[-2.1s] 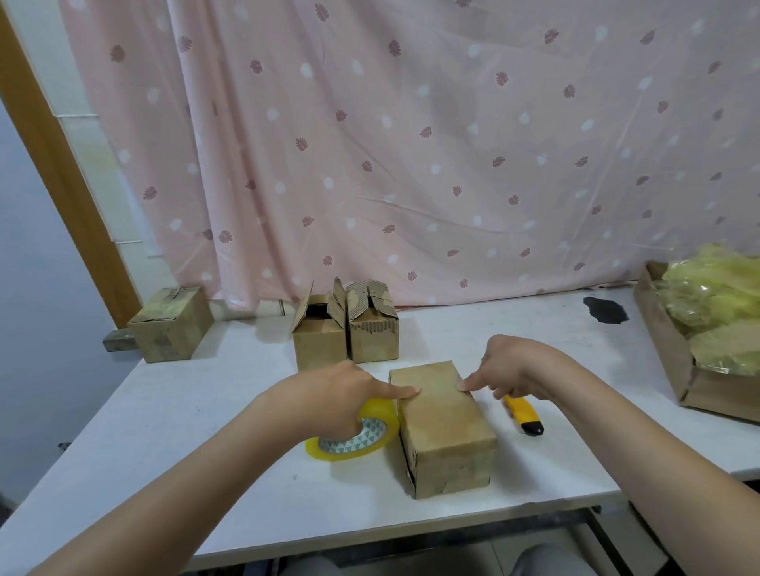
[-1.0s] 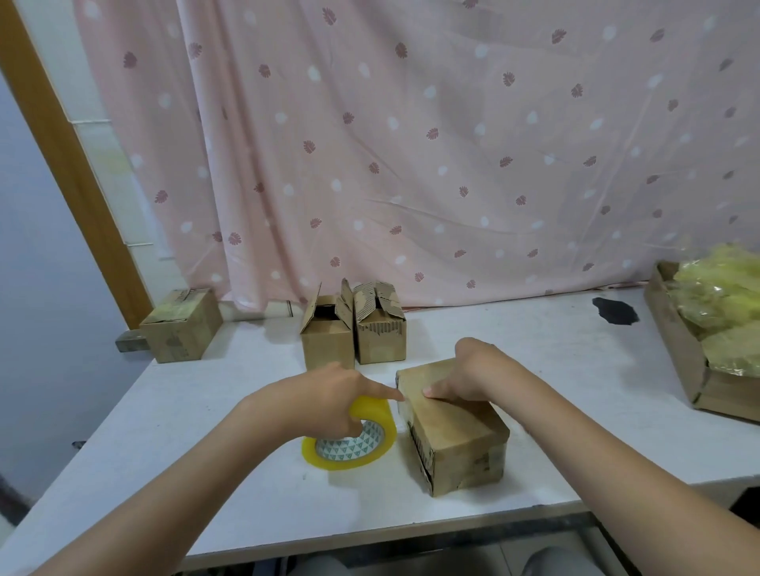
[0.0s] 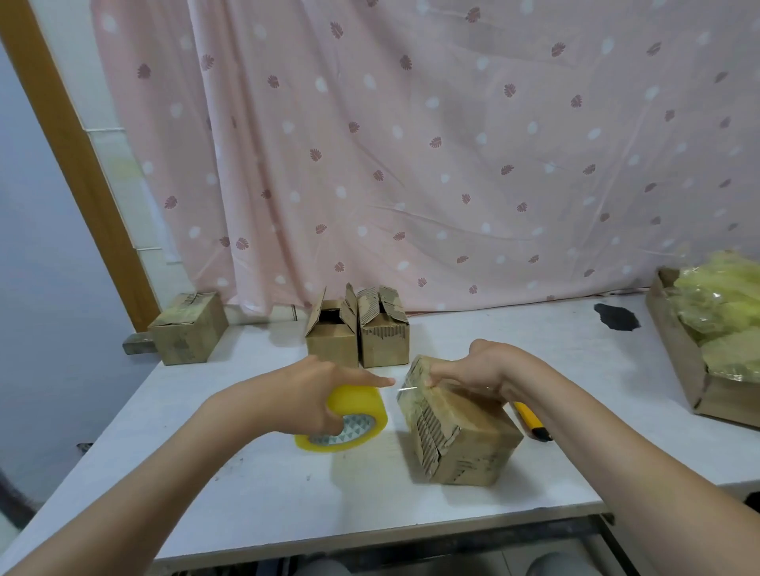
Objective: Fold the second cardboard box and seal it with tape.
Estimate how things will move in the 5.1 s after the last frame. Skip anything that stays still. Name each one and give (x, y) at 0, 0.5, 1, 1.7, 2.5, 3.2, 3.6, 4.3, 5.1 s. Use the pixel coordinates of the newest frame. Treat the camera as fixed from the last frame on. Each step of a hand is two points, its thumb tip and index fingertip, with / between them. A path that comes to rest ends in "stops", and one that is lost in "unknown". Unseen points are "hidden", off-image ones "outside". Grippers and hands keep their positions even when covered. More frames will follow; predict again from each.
small brown cardboard box: (458, 425) (453, 422) (452, 420) (452, 432) (452, 429) (456, 427) (444, 418) (448, 416) (458, 419)
yellow roll of packing tape: (342, 420) (346, 422) (358, 434) (372, 438) (356, 435) (353, 436) (348, 420) (354, 422) (372, 431)
left hand: (343, 416)/(400, 380) (343, 405)/(401, 377) (359, 415)/(419, 386) (373, 421)/(434, 383) (358, 422)/(395, 388) (367, 421)/(408, 384) (348, 410)/(384, 383) (357, 409)/(412, 388) (376, 411)/(432, 386)
right hand: (422, 378)/(454, 368) (435, 375)/(455, 381) (446, 371)/(469, 379) (447, 382)/(465, 390) (404, 397)/(446, 372) (410, 396)/(443, 370) (417, 382)/(448, 373) (441, 383)/(456, 392) (434, 376)/(463, 371)

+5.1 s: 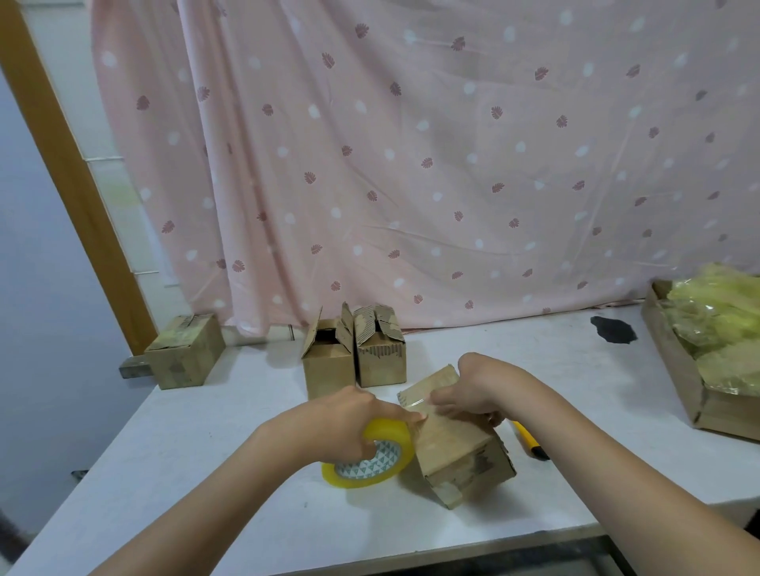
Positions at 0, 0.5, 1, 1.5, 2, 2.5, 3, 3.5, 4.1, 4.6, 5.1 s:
yellow roll of packing tape: (368, 454) (373, 448) (364, 454) (366, 451) (373, 447) (353, 450) (362, 448) (367, 452) (360, 446) (352, 451) (364, 443)
left hand: (373, 434)/(428, 406) (369, 440)/(405, 407) (380, 436)/(416, 413) (375, 435)/(410, 389) (365, 436)/(408, 398) (349, 436)/(412, 398) (368, 424)/(427, 395) (372, 429)/(425, 394) (358, 436)/(402, 408) (367, 438)/(408, 409) (359, 439)/(394, 393)
right hand: (430, 396)/(459, 389) (433, 421)/(471, 404) (434, 404)/(473, 383) (409, 415)/(440, 393) (428, 406)/(461, 391) (429, 399)/(452, 400) (440, 397)/(461, 401) (415, 396)/(455, 390) (436, 420)/(458, 429) (428, 401)/(453, 393) (406, 408)/(439, 396)

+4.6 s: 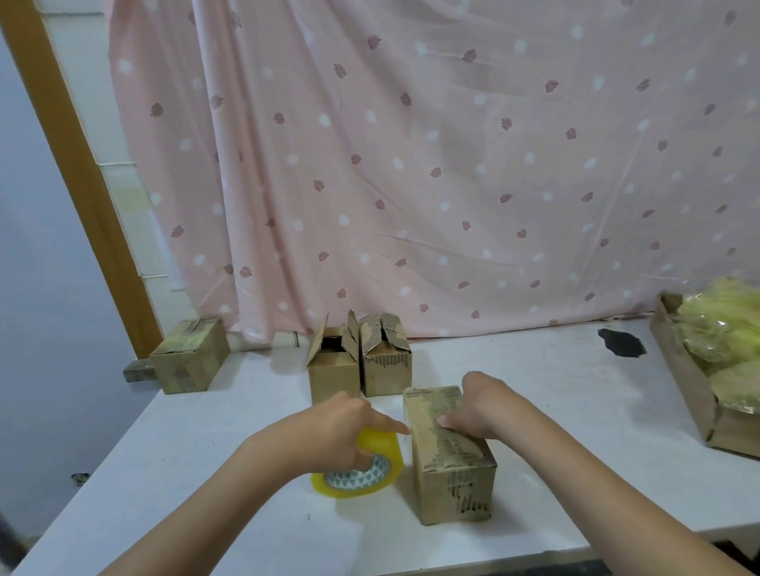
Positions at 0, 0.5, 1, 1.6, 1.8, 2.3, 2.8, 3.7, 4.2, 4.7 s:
yellow roll of packing tape: (357, 463) (371, 455) (351, 458) (364, 461) (369, 461) (369, 453) (356, 469) (363, 466) (343, 472) (348, 458)
left hand: (373, 449)/(415, 421) (366, 451)/(402, 404) (343, 451)/(407, 414) (364, 441)/(434, 414) (374, 439)/(438, 411) (364, 446)/(412, 414) (362, 454)/(410, 425) (352, 457)/(402, 415) (342, 452)/(405, 419) (341, 449)/(402, 421)
right hand: (436, 413)/(461, 406) (413, 420)/(446, 408) (429, 412)/(459, 411) (450, 410)/(481, 417) (444, 411)/(467, 411) (452, 431)/(473, 428) (448, 418)/(473, 407) (408, 431)/(443, 404) (407, 429)/(447, 404) (420, 418)/(451, 410)

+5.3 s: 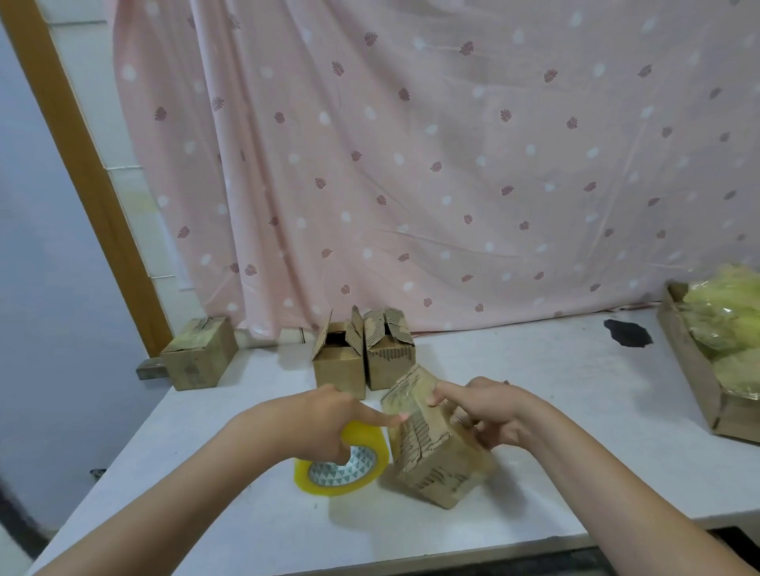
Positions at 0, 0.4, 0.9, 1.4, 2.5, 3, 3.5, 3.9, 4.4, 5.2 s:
small brown cardboard box: (436, 438) (446, 435) (455, 435) (452, 440) (439, 440) stops
yellow roll of packing tape: (342, 458) (360, 450) (377, 442) (353, 457) stops
yellow utility knife: (540, 439) (540, 439) (540, 439) hidden (517, 402) (442, 374) (417, 394) (412, 403) stops
left hand: (348, 436)/(414, 406) (369, 428)/(436, 405) (373, 428)/(416, 396) (356, 447)/(416, 415) (386, 402)/(393, 412) (394, 405)/(399, 417) (394, 407)/(398, 414) stops
right hand: (427, 402)/(441, 415) (445, 399)/(458, 406) (445, 417)/(458, 418) (445, 419)/(452, 427) (538, 426)/(535, 419) (447, 373)/(436, 365) (438, 384)/(433, 396) (434, 393)/(437, 406) (442, 396)/(441, 409) (443, 413)/(437, 414)

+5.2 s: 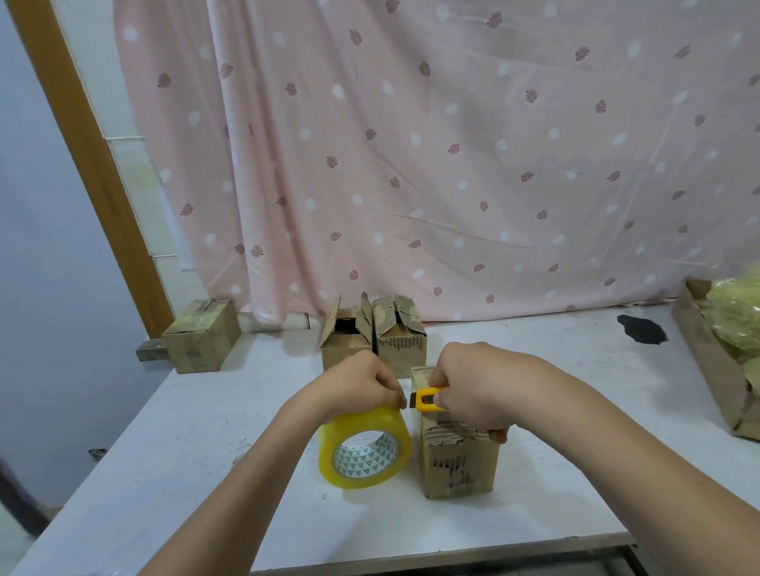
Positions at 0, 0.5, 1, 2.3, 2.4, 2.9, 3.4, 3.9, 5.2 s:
small brown cardboard box: (456, 437) (456, 437) (456, 437) (447, 446) (446, 444) (446, 443) (446, 444) (445, 444) (477, 428)
yellow roll of packing tape: (365, 448) (365, 447) (368, 447) (363, 450) (362, 449) (358, 455) (359, 460) (362, 468) (379, 433)
yellow utility knife: (430, 400) (429, 399) (429, 404) (542, 418) stops
left hand: (404, 401)/(408, 404) (404, 399)/(409, 403) (405, 396)/(404, 404) (401, 396)/(399, 406) (396, 397)/(396, 406) (391, 398)/(395, 408) (391, 399)/(389, 408) (391, 404)/(377, 420) (389, 371)/(390, 382)
right hand: (462, 407)/(454, 408) (461, 403)/(455, 399) (449, 380)/(446, 396) (398, 387)/(437, 346) (401, 398)/(440, 355) (402, 399)/(435, 356) (399, 398)/(439, 356) (402, 398)/(435, 359) (425, 378)/(452, 340)

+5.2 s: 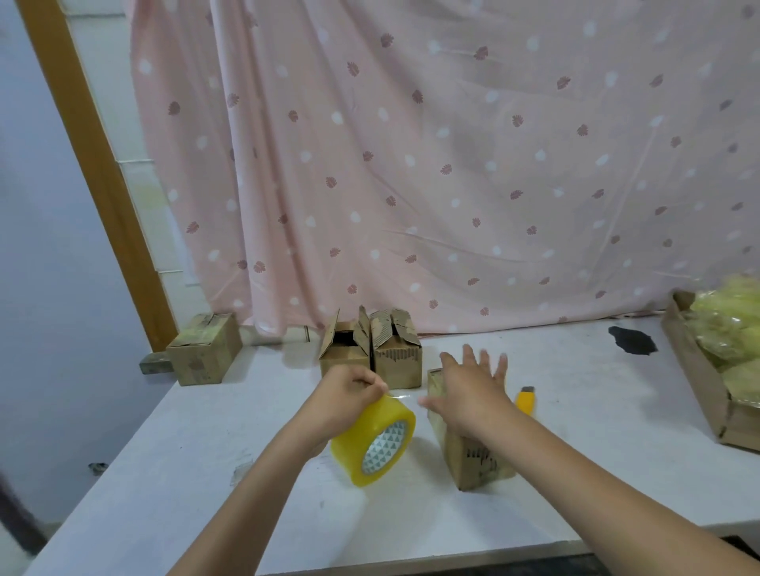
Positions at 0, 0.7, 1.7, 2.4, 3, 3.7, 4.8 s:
small brown cardboard box: (469, 436) (479, 430) (479, 430) (479, 430) (476, 428) (422, 377) (231, 377)
yellow roll of packing tape: (374, 439) (373, 445) (356, 420) (345, 445) stops
left hand: (385, 381)/(386, 392) (399, 408)/(390, 392) (384, 425)/(386, 399) (405, 458)/(398, 432) (454, 389)/(432, 402) (403, 341)/(393, 356) (215, 352)/(205, 358)
right hand: (419, 388)/(445, 351) (399, 400)/(399, 406) (398, 413)/(390, 419) (454, 367)/(442, 360) (483, 394)/(496, 402) (424, 340)/(445, 353) (225, 363)/(259, 361)

